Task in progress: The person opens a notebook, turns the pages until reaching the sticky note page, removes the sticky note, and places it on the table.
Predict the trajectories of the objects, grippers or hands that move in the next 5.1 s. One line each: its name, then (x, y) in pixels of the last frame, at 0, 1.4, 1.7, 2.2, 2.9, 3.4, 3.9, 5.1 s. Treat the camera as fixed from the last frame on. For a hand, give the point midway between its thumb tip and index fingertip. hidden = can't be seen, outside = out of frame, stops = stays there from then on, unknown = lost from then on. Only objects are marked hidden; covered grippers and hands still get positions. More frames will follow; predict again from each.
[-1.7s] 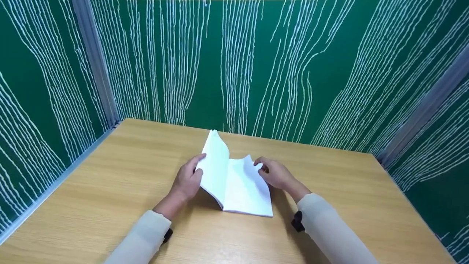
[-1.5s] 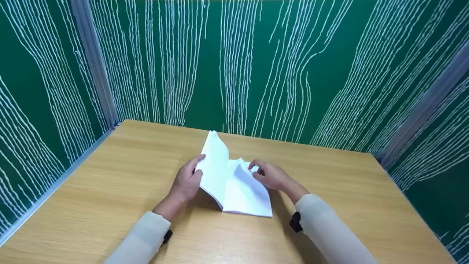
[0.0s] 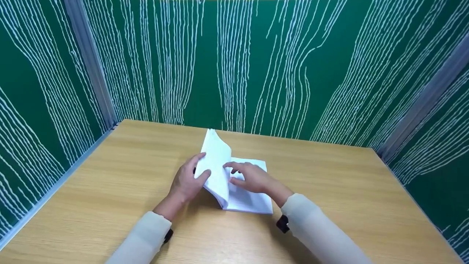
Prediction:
right hand: (235, 173) (272, 167) (271, 167) (271, 165) (267, 162) (253, 167) (242, 172) (261, 169)

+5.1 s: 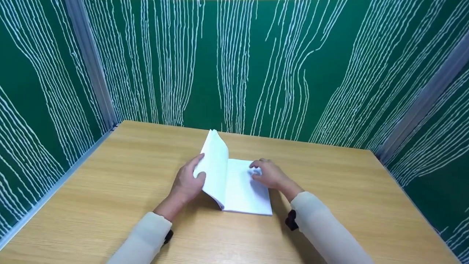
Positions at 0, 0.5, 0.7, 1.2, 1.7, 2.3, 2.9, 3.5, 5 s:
right hand: (260, 171) (269, 168) (270, 169) (270, 169) (269, 169) (268, 170) (267, 166) (273, 164) (247, 173)

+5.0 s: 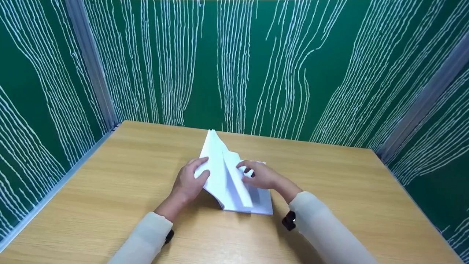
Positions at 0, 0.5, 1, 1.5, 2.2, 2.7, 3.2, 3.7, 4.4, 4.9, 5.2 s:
right hand: (248, 172) (245, 175) (239, 178) (254, 171) (270, 168) (270, 169) (269, 167) (268, 164) (256, 169) (252, 171) (248, 172)

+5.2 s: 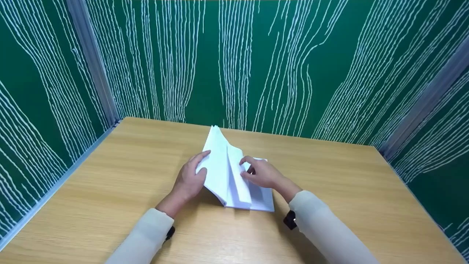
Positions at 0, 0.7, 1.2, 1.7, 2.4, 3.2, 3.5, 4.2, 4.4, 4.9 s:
right hand: (250, 168) (238, 168) (246, 166) (268, 163) (272, 166) (273, 166) (272, 166) (270, 167) (270, 166) (273, 153)

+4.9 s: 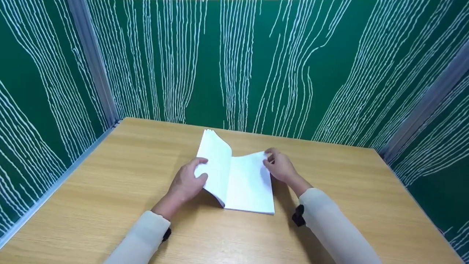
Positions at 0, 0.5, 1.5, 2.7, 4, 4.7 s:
right hand: (273, 155) (259, 159) (237, 173) (269, 164) (275, 168) (273, 169)

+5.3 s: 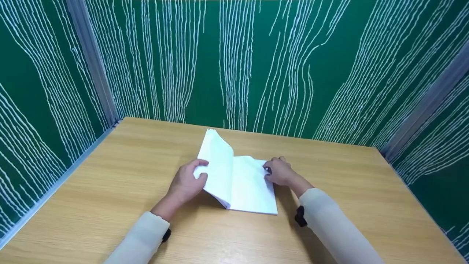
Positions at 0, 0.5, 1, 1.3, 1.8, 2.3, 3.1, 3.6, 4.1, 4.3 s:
right hand: (272, 171) (272, 164) (274, 154) (262, 162) (248, 170) (242, 176) (270, 166) stops

